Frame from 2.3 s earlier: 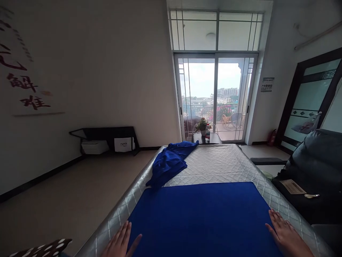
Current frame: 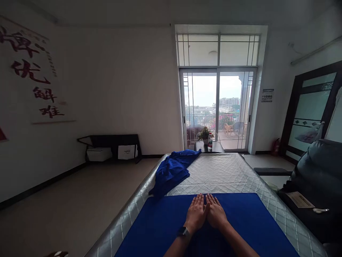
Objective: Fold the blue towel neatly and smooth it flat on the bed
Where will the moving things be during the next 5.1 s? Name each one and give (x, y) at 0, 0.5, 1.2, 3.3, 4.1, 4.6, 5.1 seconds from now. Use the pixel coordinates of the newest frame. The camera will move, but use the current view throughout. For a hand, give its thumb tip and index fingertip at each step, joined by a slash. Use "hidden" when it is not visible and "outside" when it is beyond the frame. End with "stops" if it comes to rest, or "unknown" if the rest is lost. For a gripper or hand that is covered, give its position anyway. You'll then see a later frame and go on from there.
left hand: (209, 204)/(204, 196) (187, 203)/(183, 195) (159, 205)/(155, 196) (163, 201)/(157, 194) (205, 204)/(202, 196) (157, 204)/(155, 198) unknown
right hand: (206, 206)/(205, 196) (222, 203)/(223, 194) (251, 203)/(252, 194) (246, 201)/(245, 192) (205, 206)/(205, 195) (252, 202)/(252, 194) (250, 202)/(249, 193)

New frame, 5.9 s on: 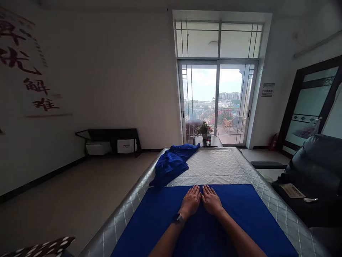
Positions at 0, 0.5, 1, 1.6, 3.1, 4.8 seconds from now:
left hand: (199, 195)/(200, 188) (145, 202)/(150, 196) unknown
right hand: (203, 196)/(203, 187) (250, 195)/(250, 187) (247, 193)/(247, 185) (201, 210)/(201, 198) (215, 215)/(215, 201) (243, 221)/(243, 208)

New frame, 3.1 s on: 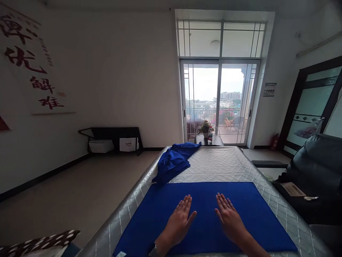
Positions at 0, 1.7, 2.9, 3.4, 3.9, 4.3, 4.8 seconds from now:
right hand: (217, 211)/(217, 198) (244, 218)/(244, 206) (263, 219)/(262, 207) (232, 203)/(232, 194) (203, 194)/(204, 186) (216, 193)/(218, 185) (251, 194)/(252, 186)

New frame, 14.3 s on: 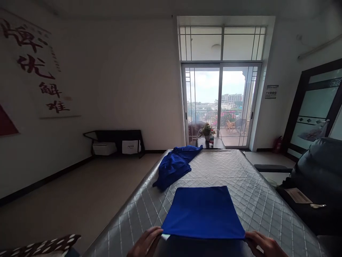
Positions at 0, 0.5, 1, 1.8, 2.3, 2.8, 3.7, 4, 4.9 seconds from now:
blue towel with white tag: hidden (208, 235) (207, 177) (205, 209) (205, 212) stops

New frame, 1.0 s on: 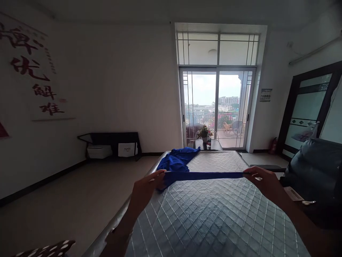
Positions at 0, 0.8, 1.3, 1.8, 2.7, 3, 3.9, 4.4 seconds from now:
blue towel with white tag: (204, 176) (203, 208) (203, 211) stops
left hand: (165, 174)/(166, 173) (168, 233)/(169, 237) unknown
right hand: (243, 176)/(243, 175) (246, 241)/(238, 241) unknown

